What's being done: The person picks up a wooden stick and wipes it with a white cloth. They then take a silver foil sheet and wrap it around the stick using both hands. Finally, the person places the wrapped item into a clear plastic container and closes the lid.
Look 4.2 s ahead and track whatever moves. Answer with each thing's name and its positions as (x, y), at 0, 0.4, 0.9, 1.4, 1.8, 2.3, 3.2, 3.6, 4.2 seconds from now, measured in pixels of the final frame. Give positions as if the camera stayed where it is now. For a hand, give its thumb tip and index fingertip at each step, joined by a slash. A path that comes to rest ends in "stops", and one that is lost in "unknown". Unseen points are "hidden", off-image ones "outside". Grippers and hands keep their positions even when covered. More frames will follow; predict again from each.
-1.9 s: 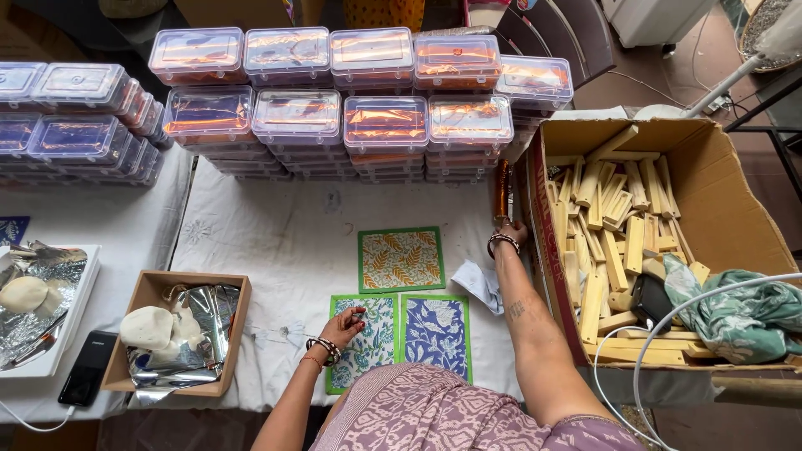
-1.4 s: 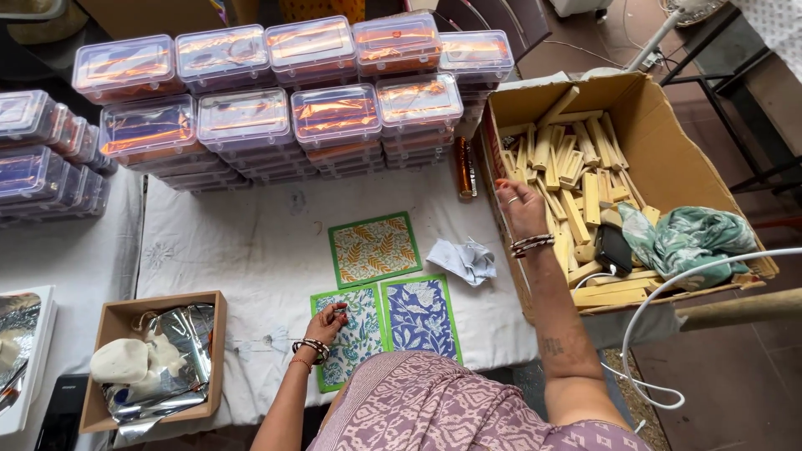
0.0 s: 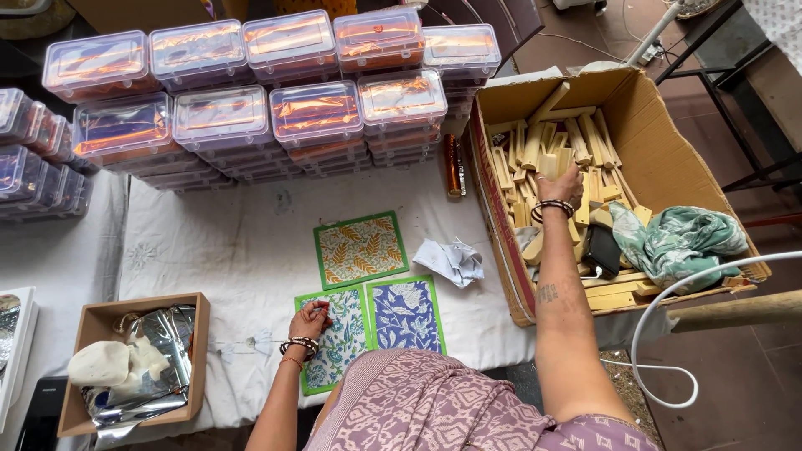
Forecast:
right hand: (536, 178)/(569, 163) (560, 173)/(566, 178) (530, 191)/(557, 180) (519, 177)/(559, 150) (533, 167)/(535, 159) (520, 190)/(528, 182) (535, 180)/(546, 168) (524, 193)/(544, 167) (531, 192)/(552, 176)

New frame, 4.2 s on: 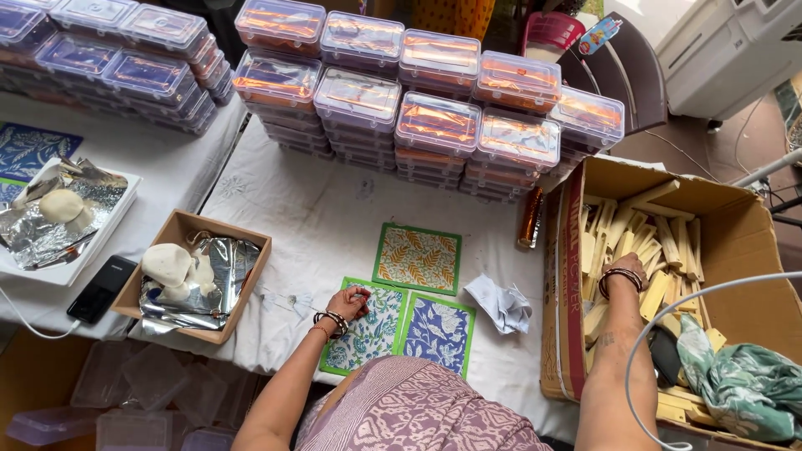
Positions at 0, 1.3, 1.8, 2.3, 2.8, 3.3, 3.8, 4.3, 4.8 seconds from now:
white cloth: (500, 304) (500, 304) (500, 304) (500, 304) (500, 304) (500, 304) (493, 300) (490, 297) (486, 266)
slotted wooden stick: hidden hidden hidden (570, 203) (408, 274) (391, 291) (387, 305) (385, 299) (374, 282)
slotted wooden stick: hidden hidden hidden (602, 226) (383, 276) (376, 274) stops
left hand: (367, 297)/(370, 296) (361, 299)/(365, 297) (363, 297)/(366, 297) (362, 293)/(366, 293) (339, 301)/(339, 288) (335, 300)/(339, 290) (362, 324)/(370, 296) (359, 310)/(366, 291) (362, 293)/(361, 293)
right hand: (607, 267)/(634, 260) (605, 269)/(623, 269) (616, 261)/(632, 256) (582, 245)/(593, 239) (406, 294)/(414, 285) (409, 288)/(418, 274) (464, 309)/(478, 286) (481, 315)/(477, 288) (468, 276)/(475, 277)

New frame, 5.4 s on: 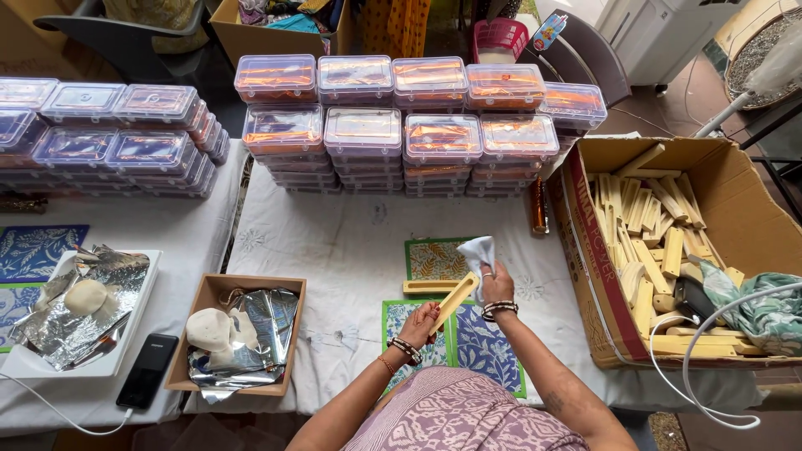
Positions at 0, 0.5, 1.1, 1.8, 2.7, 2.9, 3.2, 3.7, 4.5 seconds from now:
white cloth: (477, 254) (467, 271) (458, 305) (470, 267) (512, 279) (503, 296) (504, 293) (472, 275) (464, 288)
slotted wooden stick: (454, 301) (450, 275) (443, 316) (466, 301) (440, 305) (432, 307) stops
slotted wooden stick: (432, 287) (432, 287) (432, 287) (432, 287) (432, 287) (441, 288) (441, 288) (455, 299) (455, 284)
left hand: (438, 306)/(442, 312) (455, 323)/(447, 301) (430, 332)/(430, 312) (451, 314)/(454, 318) (428, 321)/(421, 308) (424, 297)/(423, 275) (422, 298)/(422, 285) (456, 307)/(455, 322) (455, 325)/(451, 300)
right hand: (483, 262)/(480, 258) (447, 288)/(453, 280) (459, 335)/(462, 317) (471, 271)/(470, 264) (498, 288)/(520, 287) (489, 316)/(492, 293) (505, 309)/(500, 296) (455, 292)/(452, 292) (455, 291)/(450, 292)

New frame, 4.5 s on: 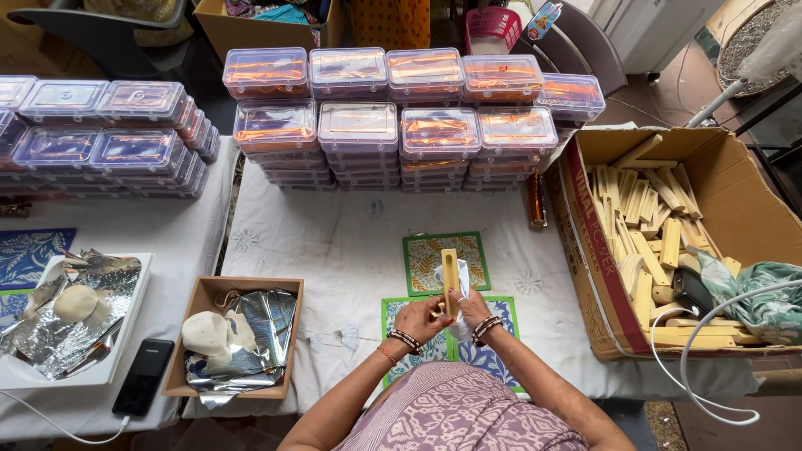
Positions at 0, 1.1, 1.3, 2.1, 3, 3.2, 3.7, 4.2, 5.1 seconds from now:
white cloth: (461, 286) (451, 270) (489, 272) (517, 302) stops
slotted wooden stick: (433, 309) (433, 309) (433, 309) (458, 262) (434, 285) (432, 300) (426, 324) (430, 320) (433, 321)
slotted wooden stick: (451, 281) (433, 301) (434, 302) (443, 269) (434, 284) (431, 297) (424, 320) (428, 315) (432, 312)
left hand: (452, 322)/(448, 297) (441, 318)/(425, 301) (421, 323)/(412, 307) (443, 296)/(435, 288) (431, 301)/(428, 271) (427, 300)/(425, 284) (408, 334)/(417, 311) (411, 327)/(418, 306) (410, 325)/(414, 302)
right hand: (451, 288)/(446, 288) (451, 279)/(449, 268) (491, 280)/(494, 273) (452, 275)/(451, 263) (444, 303)/(440, 275) (442, 315)/(435, 289) (438, 333)/(432, 308) (443, 326)/(439, 302) (450, 323)/(448, 299)

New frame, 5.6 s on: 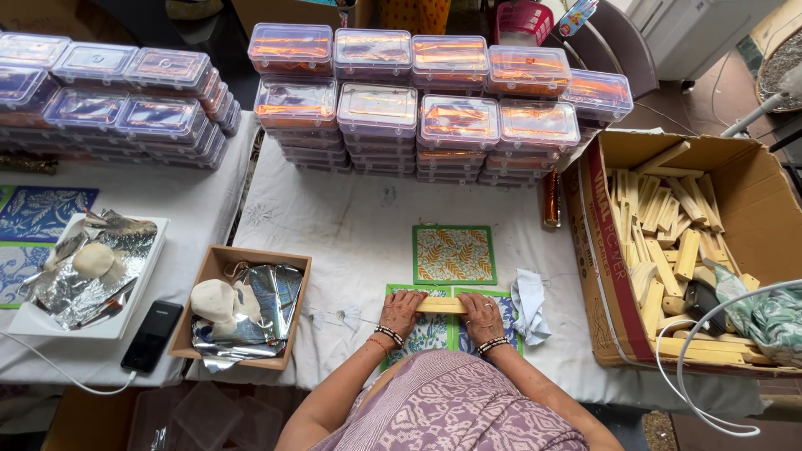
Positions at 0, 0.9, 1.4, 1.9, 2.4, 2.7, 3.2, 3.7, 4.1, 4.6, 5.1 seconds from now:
slotted wooden stick: (441, 308) (458, 287) (459, 310) (458, 307) stops
slotted wooden stick: (441, 302) (460, 280) (459, 304) stops
left hand: (415, 312)/(426, 292) (429, 341)/(415, 306) (429, 348)/(425, 324) (379, 330)/(375, 323) (302, 306)/(298, 306) (283, 296)/(281, 298) (285, 286)/(283, 290) (289, 300)/(285, 298) (277, 295)/(275, 296) (275, 302)/(253, 300) (263, 307)/(260, 311)
right hand: (463, 314)/(459, 293) (478, 300)/(479, 283) (487, 315)/(483, 296) (484, 311)/(481, 292) (488, 313)/(480, 294) (486, 315)/(480, 294) stops

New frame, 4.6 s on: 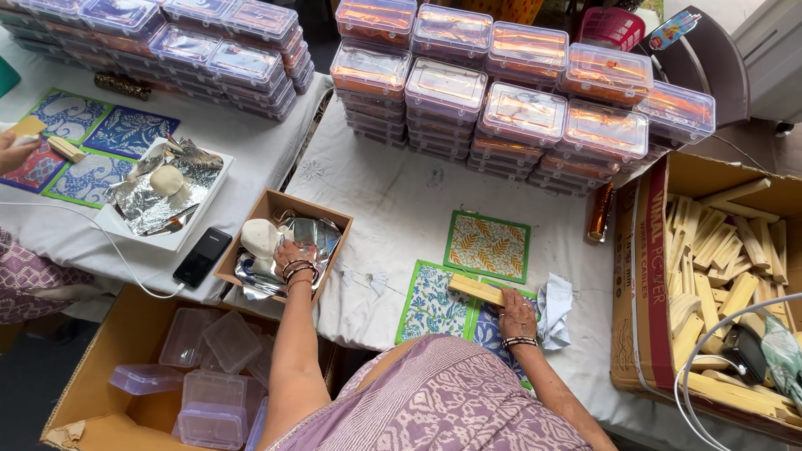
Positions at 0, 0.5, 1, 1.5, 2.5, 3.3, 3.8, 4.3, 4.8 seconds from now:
silver foil sheet: (312, 242) (310, 244) (306, 242) (308, 243) (313, 240) (313, 242) (278, 207) (286, 240) (306, 246)
left hand: (310, 250)/(291, 244) (298, 252)/(295, 255) (305, 253)/(290, 246) (304, 251)/(286, 245) (303, 244)/(290, 242) (332, 255)/(305, 235) (278, 222)/(278, 225) (290, 245)/(274, 227) (325, 260)/(304, 245)

